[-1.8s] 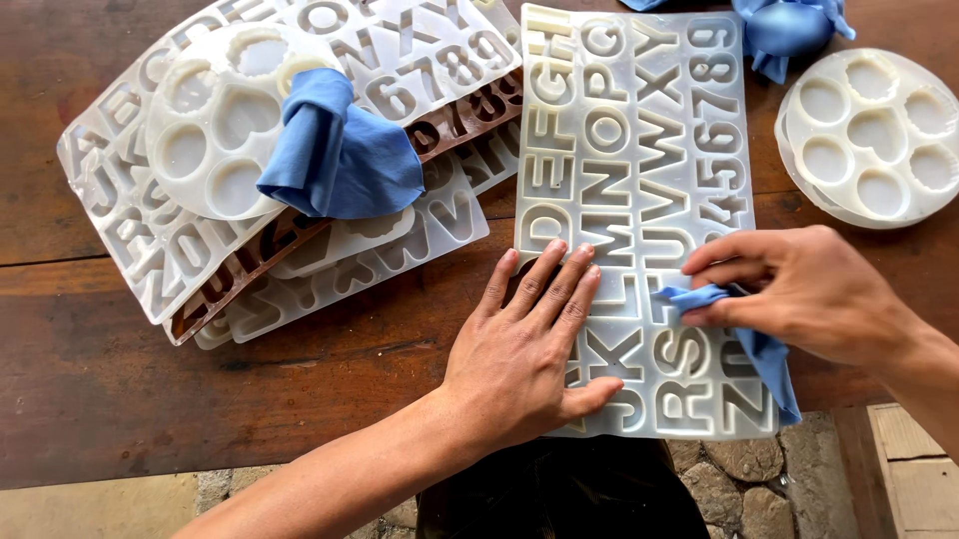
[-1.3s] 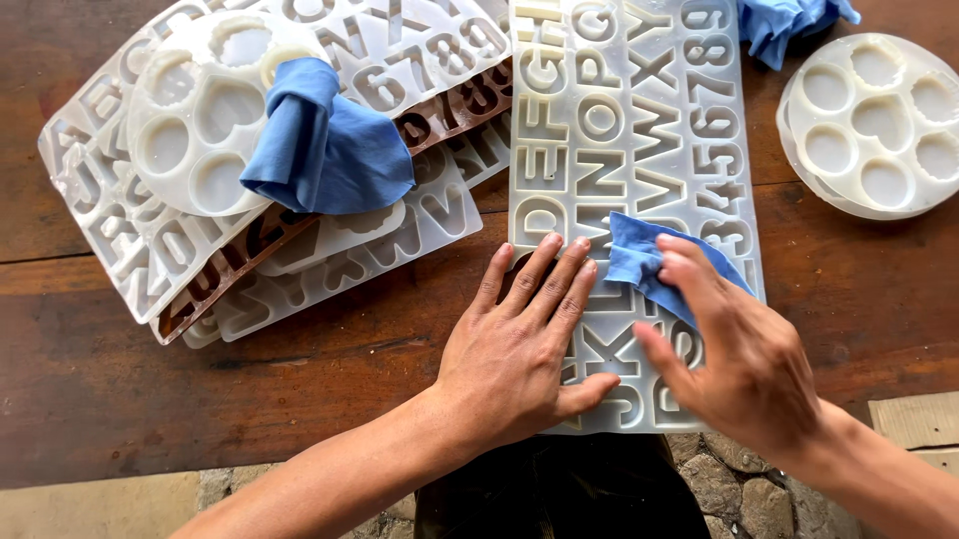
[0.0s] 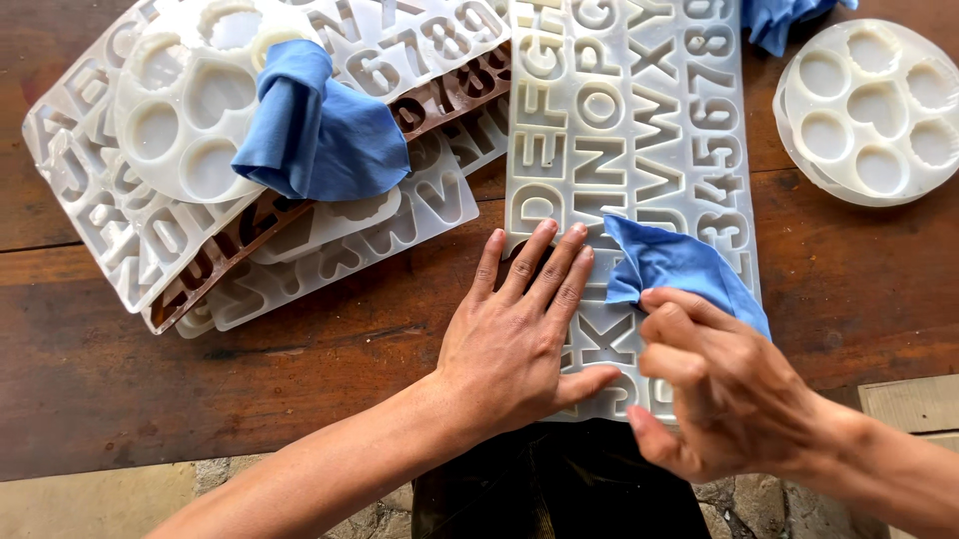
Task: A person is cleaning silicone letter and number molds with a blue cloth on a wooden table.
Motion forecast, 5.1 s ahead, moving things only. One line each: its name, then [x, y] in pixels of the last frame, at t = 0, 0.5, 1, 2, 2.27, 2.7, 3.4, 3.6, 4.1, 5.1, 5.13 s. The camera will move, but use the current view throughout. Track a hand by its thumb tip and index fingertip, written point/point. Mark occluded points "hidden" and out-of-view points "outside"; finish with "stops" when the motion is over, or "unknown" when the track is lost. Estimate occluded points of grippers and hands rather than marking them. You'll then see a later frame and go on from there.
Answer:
small blue cleaning cloth: [677, 269] [699, 304] [783, 212] [738, 280] [736, 285] [749, 278] [743, 282] [666, 258] [756, 278] [727, 300] [677, 302]
left hand: [619, 374]/[589, 251] [618, 376]/[590, 255] [618, 357]/[565, 237] [621, 373]/[556, 238] [613, 373]/[561, 238] [621, 377]/[564, 239] [617, 368]/[578, 242] stops
right hand: [634, 400]/[650, 364] [669, 333]/[653, 260] [804, 232]/[845, 212] [602, 370]/[627, 298] [585, 379]/[582, 300] [609, 377]/[599, 296] [591, 378]/[588, 296] [627, 350]/[636, 282] [595, 363]/[603, 294] [676, 326]/[660, 309] [696, 325]/[677, 317]

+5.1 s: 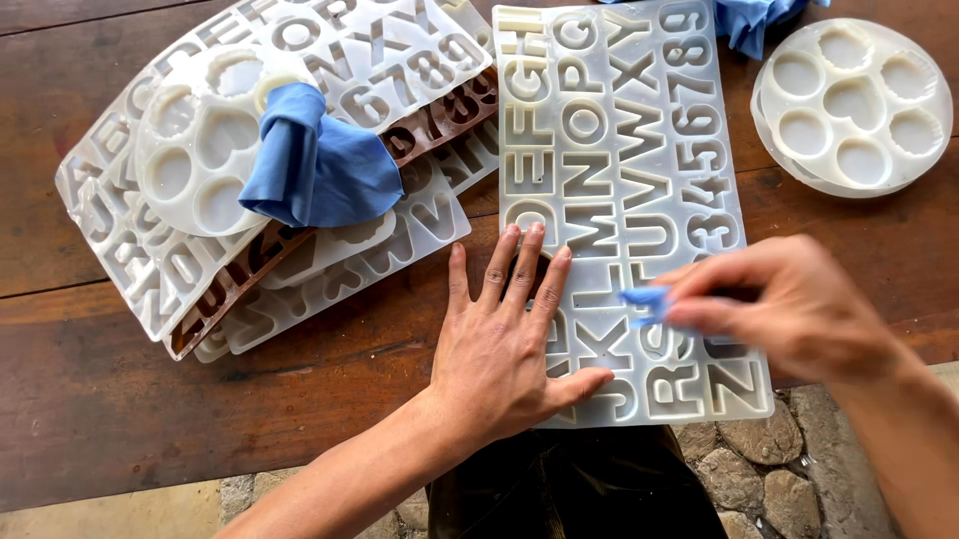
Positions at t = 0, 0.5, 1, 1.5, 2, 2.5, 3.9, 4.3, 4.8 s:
small blue cleaning cloth: [659, 302] [739, 296] [745, 312] [783, 307] [734, 246] [793, 243] [766, 204] [706, 158] [705, 179]
white silicone alphabet mold with a notch in its edge: [617, 207] [617, 207] [617, 207] [621, 207] [592, 152] [603, 145] stops
left hand: [611, 377]/[562, 249] [609, 375]/[563, 249] [610, 375]/[566, 249] [547, 305]/[501, 220] [528, 227]/[498, 147] [688, 411]/[727, 346] [717, 393]/[717, 283] [735, 395]/[712, 284] [689, 320]/[713, 285]
right hand: [678, 323]/[661, 317] [628, 290]/[611, 282] [618, 319]/[587, 306] [754, 285]/[776, 243] [706, 235]/[725, 185] [775, 218]/[783, 198] [746, 188]/[744, 171] [683, 186]/[683, 162] [680, 198]/[705, 168]

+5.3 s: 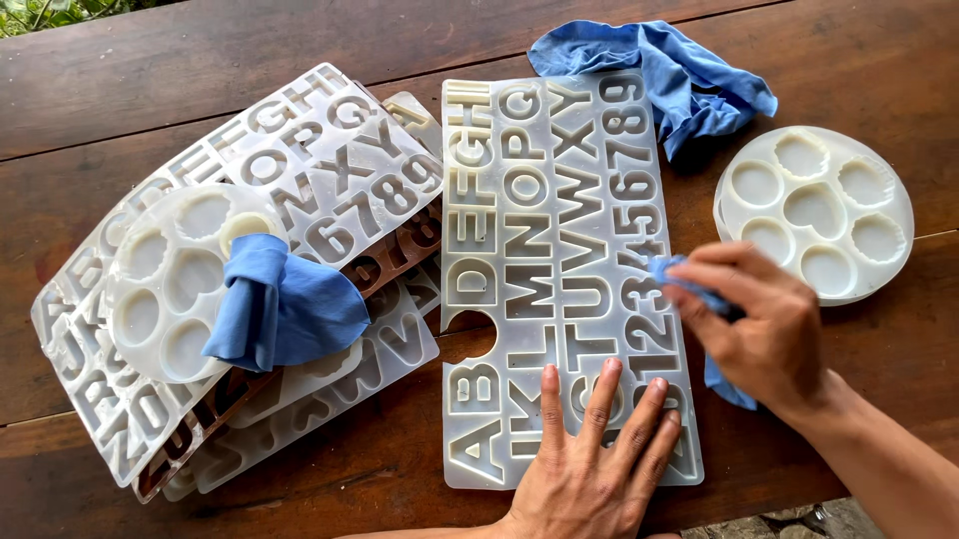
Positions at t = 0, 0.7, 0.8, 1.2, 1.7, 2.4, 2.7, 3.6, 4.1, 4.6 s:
small blue cleaning cloth: [704, 296] [663, 251] [673, 260] [636, 226] [636, 212] [650, 223] [666, 223] [680, 318] [689, 295] [756, 311]
left hand: [657, 458]/[679, 415] outside/[682, 416] outside/[683, 417] outside/[683, 417] outside/[682, 415] outside/[681, 417] outside/[681, 417] outside/[683, 415] outside/[684, 416] outside/[688, 421]
right hand: [667, 290]/[676, 271] [662, 276]/[672, 268] [664, 275]/[676, 264] [627, 243]/[629, 206] [591, 263]/[625, 212] [646, 239]/[650, 216] [657, 224]/[659, 213] [662, 232]/[673, 225] [664, 243]/[665, 240] [758, 255]/[754, 245]

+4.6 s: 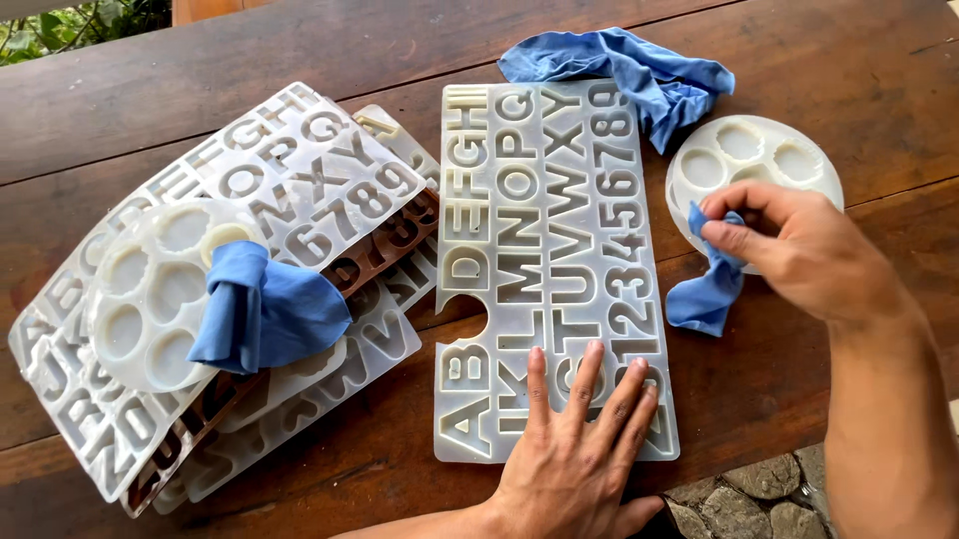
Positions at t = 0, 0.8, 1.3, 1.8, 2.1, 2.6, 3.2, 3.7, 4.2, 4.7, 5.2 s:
small blue cleaning cloth: [709, 281] [689, 316] [701, 290] [708, 263] [719, 269] [655, 322] [658, 328] [737, 352] [664, 326] [683, 351] [645, 319]
right hand: [705, 230]/[701, 222] [645, 229]/[639, 231] [637, 233]/[628, 226] [638, 235]/[643, 240] [686, 288]/[684, 292] [639, 335]/[630, 313] [637, 336]/[641, 323] [723, 302]/[724, 286] [663, 327]/[656, 309] [639, 346]/[644, 326] [656, 347]/[652, 315]

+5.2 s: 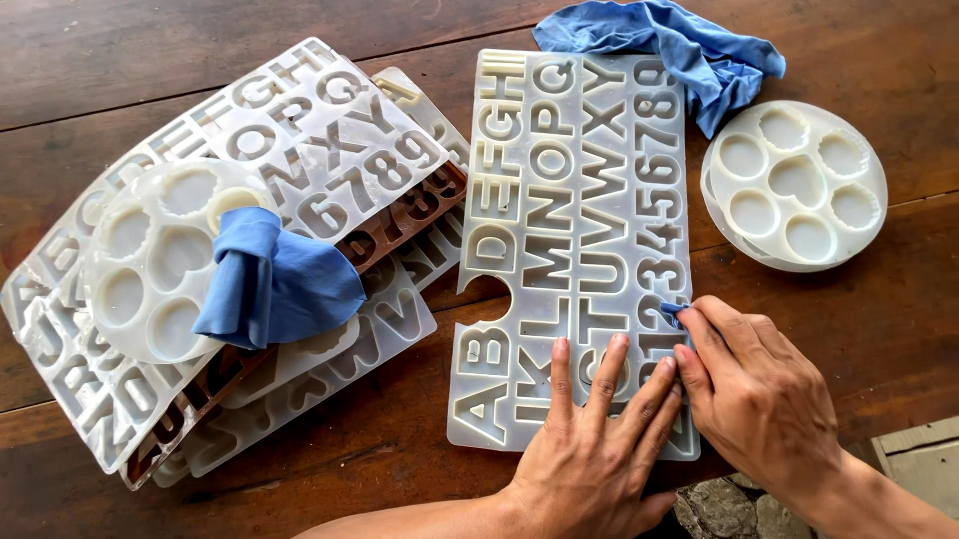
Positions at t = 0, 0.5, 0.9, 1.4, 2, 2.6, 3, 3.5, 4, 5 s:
small blue cleaning cloth: [676, 313] [699, 325] [679, 306] [683, 314] [663, 300] [655, 304] [647, 312] [654, 311] [661, 310] [653, 297]
right hand: [686, 343]/[684, 310] [683, 331]/[688, 303] [684, 342]/[664, 304] [654, 314]/[654, 302] [650, 305]/[647, 286] [678, 335]/[656, 332] [655, 335]/[642, 312] [662, 325]/[645, 326] [639, 315]/[645, 305] [661, 314]/[650, 305]

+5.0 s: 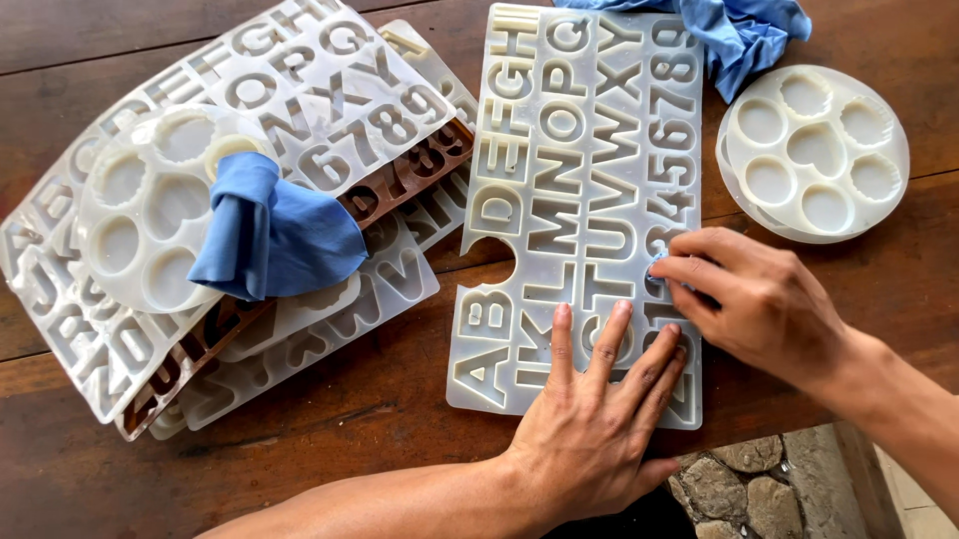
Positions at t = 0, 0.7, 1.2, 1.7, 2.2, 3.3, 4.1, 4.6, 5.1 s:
small blue cleaning cloth: [659, 266] [690, 293] [699, 297] [680, 298] [666, 296] [663, 293] [686, 301] [737, 324] [691, 267]
right hand: [667, 284]/[656, 274] [697, 315]/[685, 295] [690, 297]/[696, 278] [665, 293]/[662, 277] [662, 313]/[659, 302] [656, 295]/[656, 275] [659, 319]/[656, 308] [703, 309]/[713, 287] [681, 318]/[673, 290]

